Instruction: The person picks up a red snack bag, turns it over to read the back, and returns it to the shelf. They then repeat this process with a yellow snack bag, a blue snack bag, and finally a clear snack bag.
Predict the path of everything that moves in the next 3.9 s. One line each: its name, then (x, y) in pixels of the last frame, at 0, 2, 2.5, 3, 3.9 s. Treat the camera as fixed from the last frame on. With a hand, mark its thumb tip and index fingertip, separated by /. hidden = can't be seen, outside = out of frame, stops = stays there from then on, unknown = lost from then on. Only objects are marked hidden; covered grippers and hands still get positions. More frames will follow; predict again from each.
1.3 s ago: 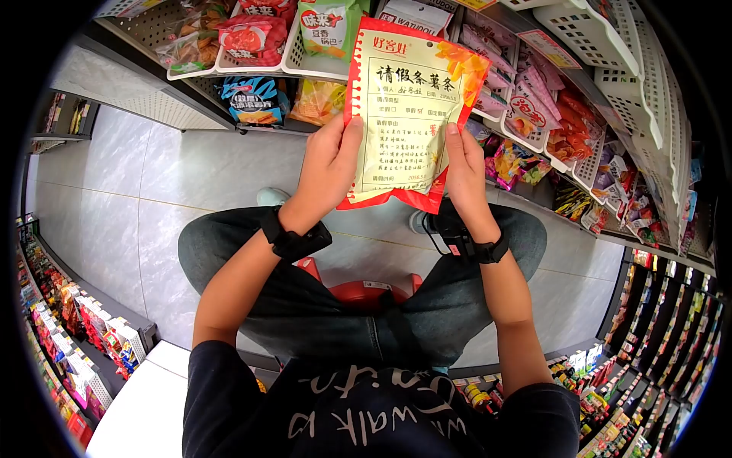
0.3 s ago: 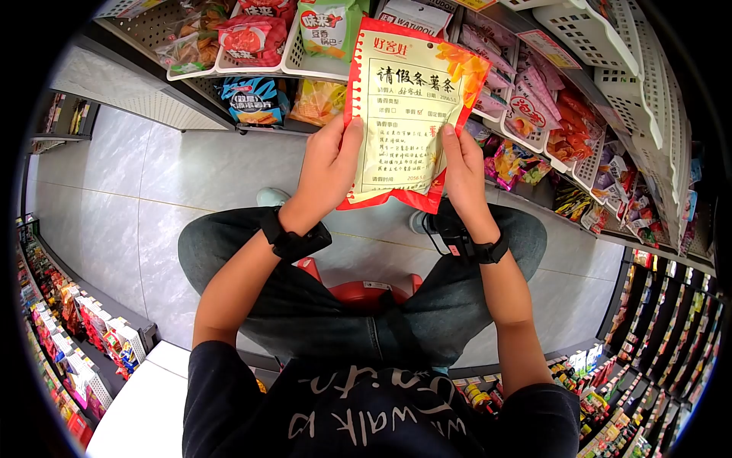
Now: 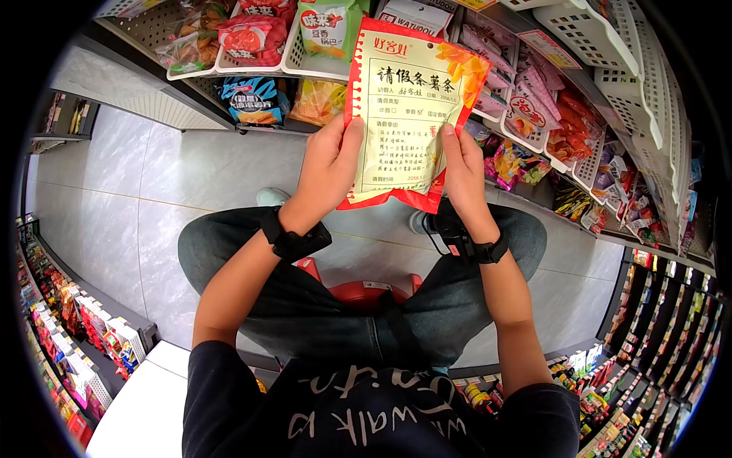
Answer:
red and cream snack bag: (407, 116) (407, 116) (408, 116) (400, 112) (416, 135)
right hand: (448, 127)/(434, 128) (447, 128)/(432, 127) (446, 129)/(433, 127) (446, 130)/(450, 119) (445, 142)/(406, 128)

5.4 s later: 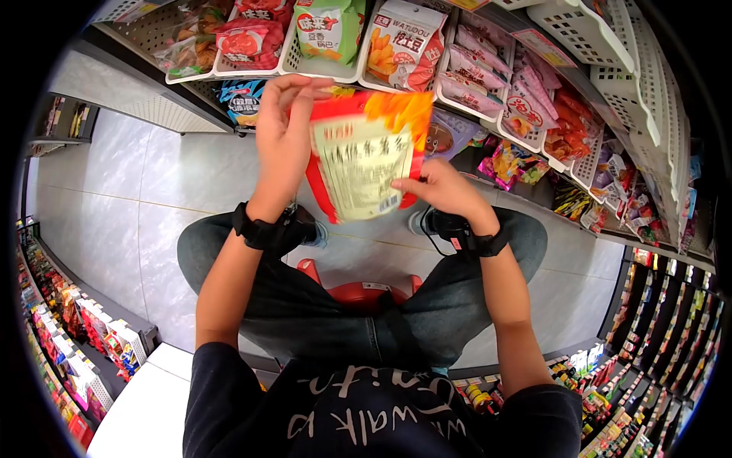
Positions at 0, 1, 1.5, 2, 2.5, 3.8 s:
red and cream snack bag: (366, 156) (387, 108) (382, 107) (389, 103) (389, 103) hidden
yellow butter cheese chip bag: (337, 90) (337, 90) (337, 90) (330, 97) (392, 169) (375, 92)
left hand: (311, 92)/(312, 81) (389, 205)/(387, 187) (376, 198)/(375, 178) (374, 188)/(369, 170) (328, 121)/(339, 114) (359, 129)/(363, 108)
right hand: (398, 184)/(401, 187) (396, 118)/(420, 111) (342, 133)/(351, 121) (328, 99)/(334, 97) (420, 162)/(424, 157) (442, 144)/(434, 109)

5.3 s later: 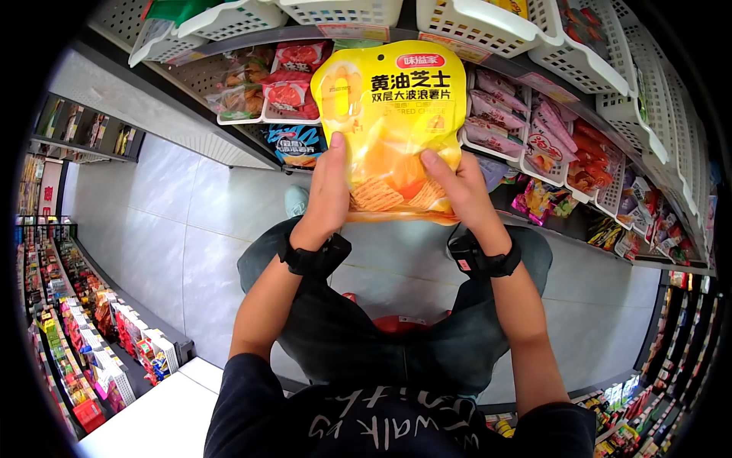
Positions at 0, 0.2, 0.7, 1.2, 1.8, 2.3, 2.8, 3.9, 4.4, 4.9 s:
yellow butter cheese chip bag: (391, 133) (393, 133) (395, 133) (393, 132) (393, 130) (364, 142) (372, 150) (400, 139) stops
left hand: (334, 131)/(376, 137) (329, 131)/(372, 131) (333, 133)/(375, 136) (333, 131)/(373, 132) (352, 134)/(342, 125) (374, 164)/(408, 161) (378, 160)/(406, 156) (345, 139)/(376, 144) stops
right hand: (427, 154)/(409, 153) (436, 148)/(412, 152) (437, 146)/(412, 151) (436, 145)/(410, 150) (414, 157)/(405, 152) (378, 205)/(378, 156) (404, 171)/(413, 137) (445, 146)/(428, 145) stops

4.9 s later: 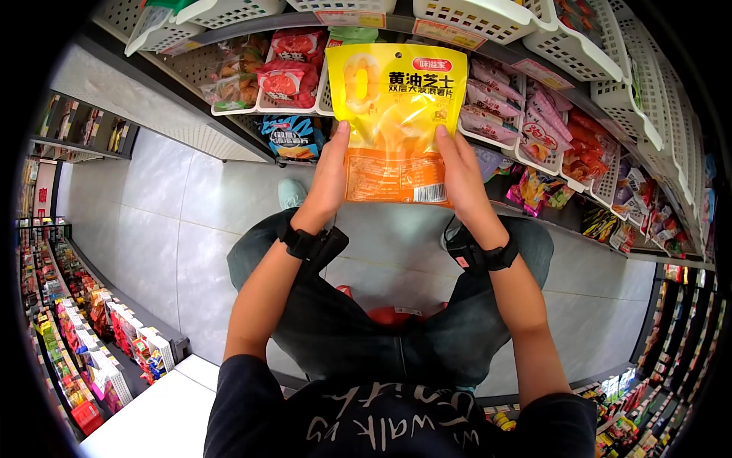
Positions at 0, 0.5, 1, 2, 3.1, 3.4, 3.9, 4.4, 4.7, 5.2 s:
left hand: (342, 121)/(373, 125) (346, 123)/(373, 130) (349, 122)/(374, 129) (346, 124)/(374, 136) (347, 126)/(373, 135) (348, 127)/(370, 139) (339, 124)/(363, 139) (337, 124)/(364, 130) (332, 120)/(360, 126) (323, 128)/(352, 133)
right hand: (444, 126)/(424, 126) (446, 128)/(427, 127) (444, 127)/(425, 126) (439, 132)/(421, 132) (442, 131)/(422, 130) (447, 127)/(422, 126) (443, 128)/(422, 127) (445, 128)/(423, 125) (430, 142)/(421, 130) (431, 167)/(415, 152)

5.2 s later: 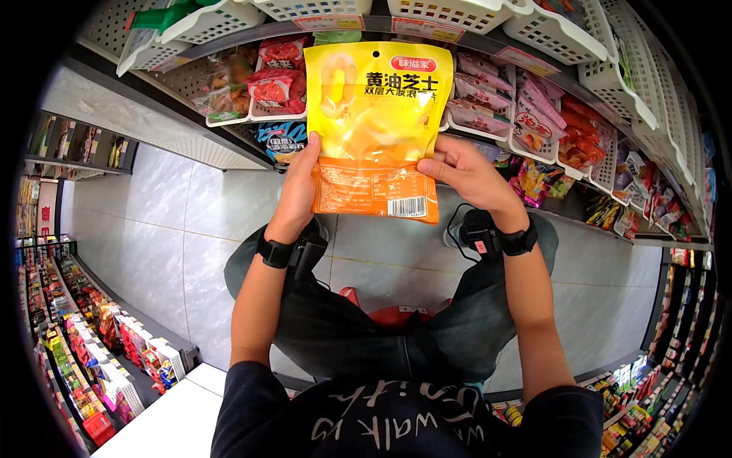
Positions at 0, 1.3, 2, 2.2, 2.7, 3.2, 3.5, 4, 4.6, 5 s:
yellow butter cheese chip bag: (375, 128) (365, 169) (359, 208) (344, 168) (337, 139) stops
blue and black wavy chip bag: (284, 142) (284, 142) (284, 142) (284, 142) (284, 142) (278, 141) (294, 167) (420, 161) (360, 100) (428, 100)
left hand: (312, 132)/(341, 136) (356, 183)/(365, 161) (366, 233)/(364, 211) (364, 243)/(366, 236) (369, 245)/(370, 241) (325, 202)/(327, 200) (306, 190)/(307, 184) (359, 203)/(367, 168) (351, 159)/(345, 145) (407, 154)/(400, 141)
right hand: (419, 163)/(403, 150) (418, 159)/(419, 128) (402, 212)/(400, 205) (359, 166)/(362, 158) (337, 177)/(344, 159) (288, 151)/(292, 142) (312, 170)/(317, 160) (474, 121)/(467, 115) (408, 171)/(407, 126) (448, 169)/(453, 136)

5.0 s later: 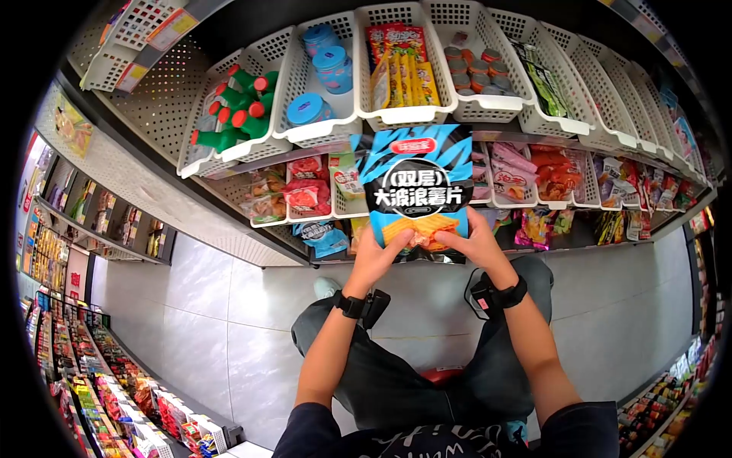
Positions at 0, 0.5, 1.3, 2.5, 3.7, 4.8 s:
left hand: (407, 232)/(402, 224) (417, 220)/(411, 215) unknown
right hand: (437, 235)/(437, 211) (443, 218)/(446, 202) stops

